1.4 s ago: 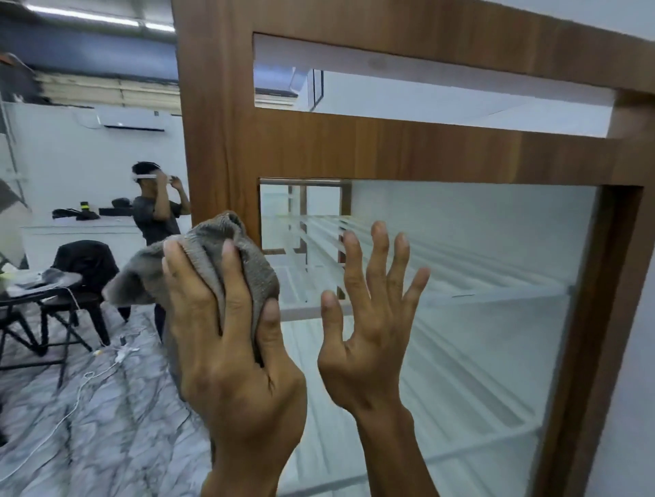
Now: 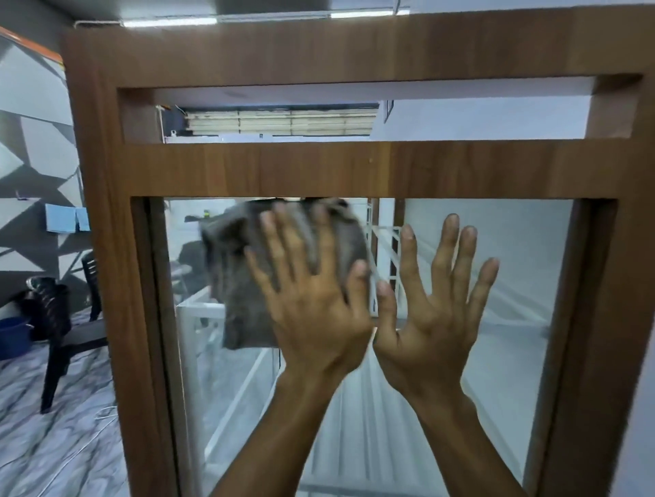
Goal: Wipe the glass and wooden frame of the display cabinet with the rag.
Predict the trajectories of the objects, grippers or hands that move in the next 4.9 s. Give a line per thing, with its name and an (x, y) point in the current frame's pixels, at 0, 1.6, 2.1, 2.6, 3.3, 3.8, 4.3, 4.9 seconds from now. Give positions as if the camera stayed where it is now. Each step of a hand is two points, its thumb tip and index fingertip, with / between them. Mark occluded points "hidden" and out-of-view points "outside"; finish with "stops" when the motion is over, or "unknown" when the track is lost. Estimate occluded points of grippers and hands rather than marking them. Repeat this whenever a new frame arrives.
grey cloth rag: (281, 264) hidden (479, 275) (479, 269) (358, 260) (226, 296) (191, 253) (194, 265)

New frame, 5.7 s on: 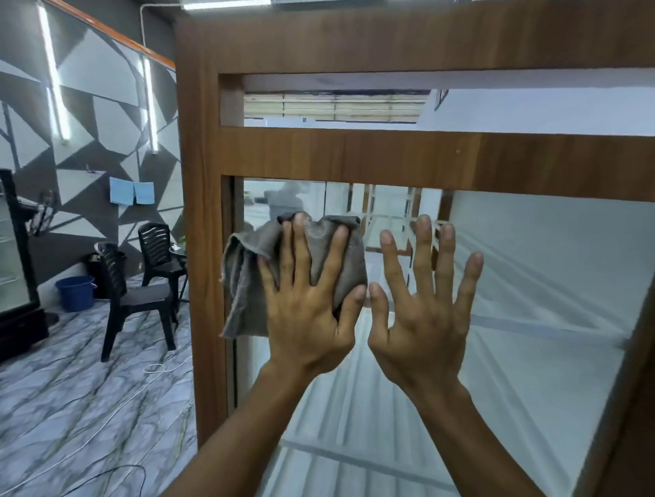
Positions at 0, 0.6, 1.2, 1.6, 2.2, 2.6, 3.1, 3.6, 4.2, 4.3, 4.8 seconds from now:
grey cloth rag: (292, 270) (302, 284) (306, 292) (307, 296) (317, 268) (443, 237) (572, 275) (548, 321) (430, 319) (403, 320) (283, 341)
left hand: (358, 280)/(332, 225) (368, 300)/(352, 242) (376, 315)/(372, 253) (380, 320)/(373, 269) (402, 296)/(378, 224) (539, 275)/(530, 207) outside (601, 384)/(644, 324) (495, 364)/(512, 310) (466, 362)/(478, 309) (359, 363)/(349, 319)
right hand: (378, 275)/(397, 225) (385, 278)/(399, 226) (390, 299)/(400, 241) (401, 310)/(408, 264) (507, 355)/(540, 306) (527, 365)/(572, 320) (514, 441)/(570, 411) (518, 458)/(568, 412) (494, 438)/(540, 395) (460, 412)/(498, 371) (387, 372)/(406, 334)

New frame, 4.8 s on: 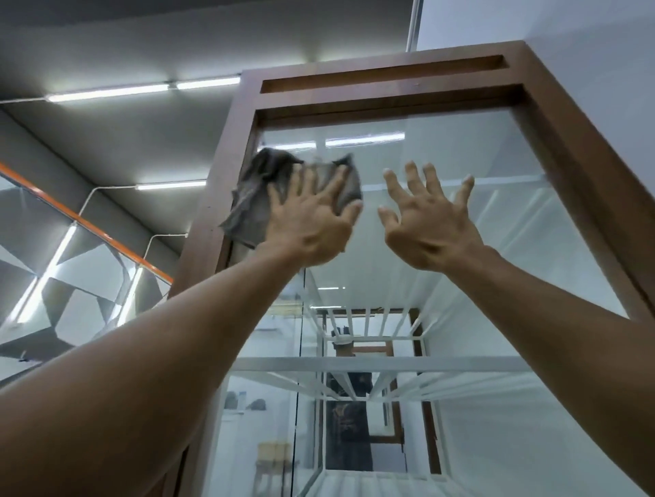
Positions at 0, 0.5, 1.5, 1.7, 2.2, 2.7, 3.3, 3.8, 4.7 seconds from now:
grey cloth rag: (287, 195) (313, 182) (411, 179) (469, 172) (417, 183) (345, 212) (260, 219) (336, 230) (526, 237)
left hand: (355, 198)/(342, 159) (375, 197)/(369, 156) (487, 188)/(470, 149) (545, 189)/(531, 149) (489, 199)/(482, 155) (404, 235)/(400, 185) (316, 224)/(295, 185) (406, 234)/(387, 190) (598, 276)/(604, 234)
right hand: (381, 205)/(387, 165) (382, 204)/(388, 165) (491, 230)/(515, 185) (521, 244)/(559, 195) (508, 275)/(518, 220) (424, 269)/(427, 211) (384, 254)/(381, 203) (421, 265)/(421, 213) (579, 357)/(608, 289)

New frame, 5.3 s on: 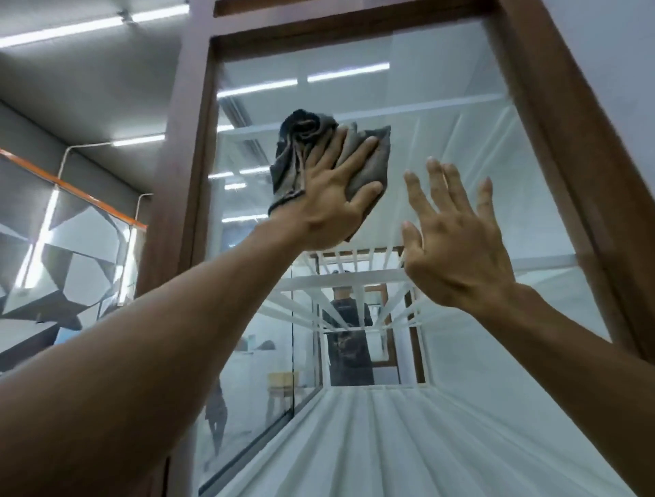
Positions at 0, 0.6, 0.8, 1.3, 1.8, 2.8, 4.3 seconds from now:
grey cloth rag: (330, 162) (220, 193) (221, 219) (319, 198) (467, 160) (218, 269) (297, 278)
left hand: (374, 180)/(366, 132) (279, 194)/(258, 149) (278, 225)/(258, 176) (395, 207)/(376, 157) (546, 190)/(538, 140) (276, 267)/(246, 218) (354, 306)/(342, 245)
right hand: (403, 224)/(411, 167) (318, 240)/(314, 182) (320, 241)/(319, 185) (408, 269)/(419, 209) (499, 296)/(536, 233) (349, 297)/(354, 235) (366, 351)/(373, 282)

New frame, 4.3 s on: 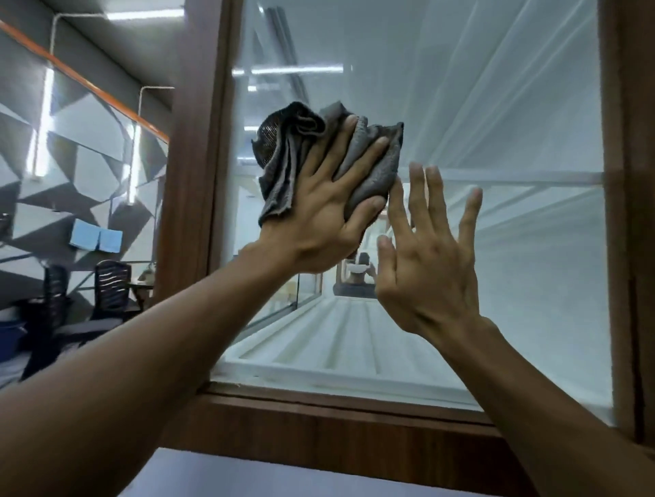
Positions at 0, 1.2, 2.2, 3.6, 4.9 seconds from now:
grey cloth rag: (325, 162) (389, 179) (418, 218) (426, 213) hidden
left hand: (377, 194)/(374, 134) (470, 208)/(459, 141) (466, 268)/(472, 204) (502, 252)/(496, 186) unknown
right hand: (383, 236)/(399, 175) (482, 289)/(508, 235) (469, 291)/(493, 237) (510, 296)/(536, 241) (544, 427)/outside

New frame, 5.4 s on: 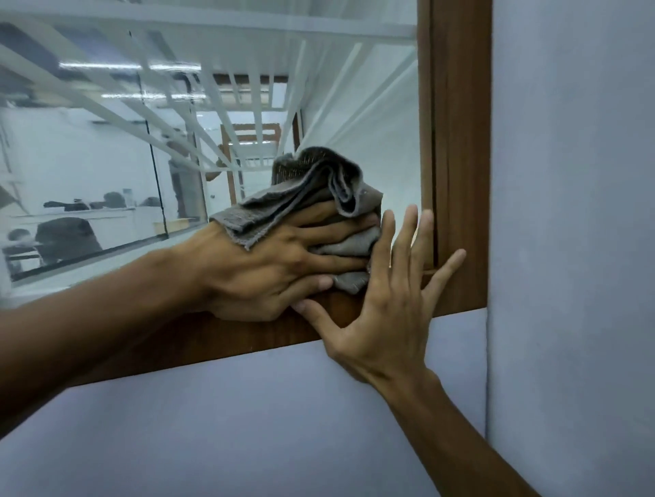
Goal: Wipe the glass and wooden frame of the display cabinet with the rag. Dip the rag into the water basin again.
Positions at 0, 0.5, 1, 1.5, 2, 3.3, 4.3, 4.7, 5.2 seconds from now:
grey cloth rag: hidden (124, 239) outside outside outside outside hidden outside outside

